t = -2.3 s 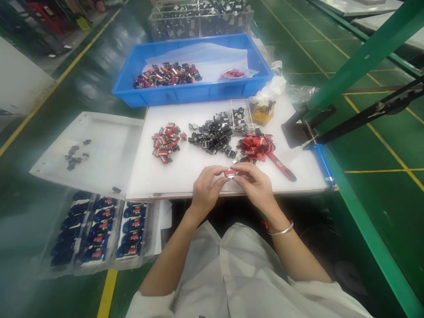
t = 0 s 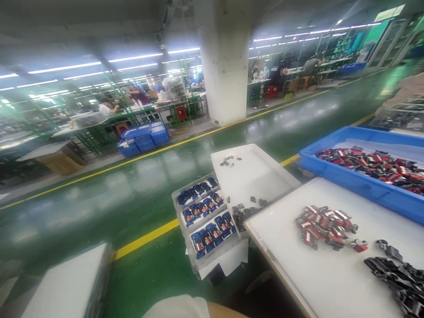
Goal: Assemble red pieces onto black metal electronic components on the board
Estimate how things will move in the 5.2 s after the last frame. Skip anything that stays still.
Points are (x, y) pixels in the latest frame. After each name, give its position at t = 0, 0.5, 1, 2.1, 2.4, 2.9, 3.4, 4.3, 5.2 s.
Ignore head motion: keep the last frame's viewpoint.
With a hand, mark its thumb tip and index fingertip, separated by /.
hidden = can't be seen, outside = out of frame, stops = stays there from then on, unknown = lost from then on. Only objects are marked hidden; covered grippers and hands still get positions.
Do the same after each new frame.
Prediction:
small black metal component with red piece: hidden hidden outside outside outside outside outside (330, 268) (297, 234)

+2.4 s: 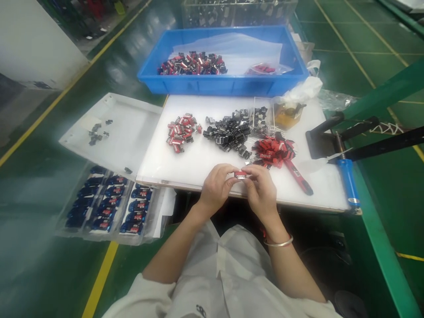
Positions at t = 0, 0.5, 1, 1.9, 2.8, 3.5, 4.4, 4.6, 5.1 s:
small black metal component with red piece: (240, 175) (237, 175) (218, 169) (186, 163) (167, 159) (172, 153) stops
left hand: (238, 179)/(237, 172) (235, 179)/(235, 174) (216, 174)/(215, 170) (184, 169)/(184, 164) (167, 164)/(167, 161) (170, 156)/(170, 151) (174, 155)/(168, 148) stops

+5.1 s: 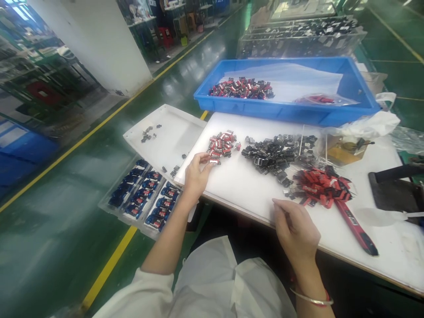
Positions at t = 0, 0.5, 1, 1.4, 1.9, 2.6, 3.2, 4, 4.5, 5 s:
handful of assembled red-and-black components: (218, 148) (217, 150) (224, 144) (223, 144) (223, 142) (217, 141) (218, 143) (211, 118) hidden hidden
left hand: (212, 164)/(209, 157) (227, 165)/(212, 139) (229, 154)/(227, 135) (228, 150)/(232, 139) (227, 146)/(233, 137) (224, 145)/(227, 140) (224, 147)/(230, 144) (228, 118)/(223, 115) unknown

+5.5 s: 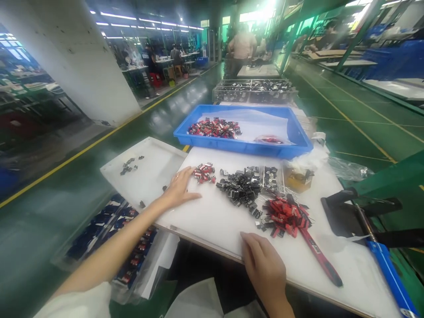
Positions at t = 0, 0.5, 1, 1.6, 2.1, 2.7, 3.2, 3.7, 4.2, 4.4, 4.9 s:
bunch of assembled red-and-black components: (204, 174) (209, 173) (208, 173) (206, 175) (203, 174) (203, 176) (198, 176) (202, 177) (205, 186) (209, 185) (205, 191)
left hand: (200, 194)/(197, 167) (212, 187)/(215, 167) (212, 180)/(214, 176) (210, 180)/(212, 177) (208, 183)/(211, 177) (207, 184)/(211, 179) (204, 169)/(204, 165) (206, 179)/(208, 173) (209, 191)/(211, 183) (214, 196)/(215, 183) (208, 195)/(211, 187)

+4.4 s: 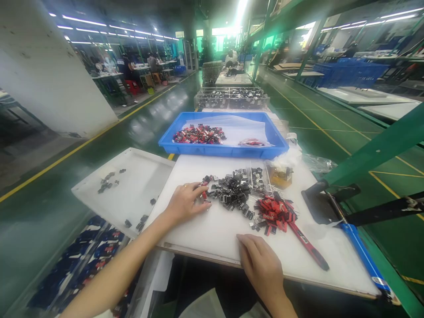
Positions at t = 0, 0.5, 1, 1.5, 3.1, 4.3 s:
bunch of assembled red-and-black components: (201, 194) (198, 200) (193, 198) (191, 196) (192, 128) hidden
left hand: (207, 204)/(207, 190) (201, 204)/(203, 196) (196, 199)/(195, 189) (193, 196)/(195, 188) (196, 119)/(194, 119) (201, 188)/(204, 186)

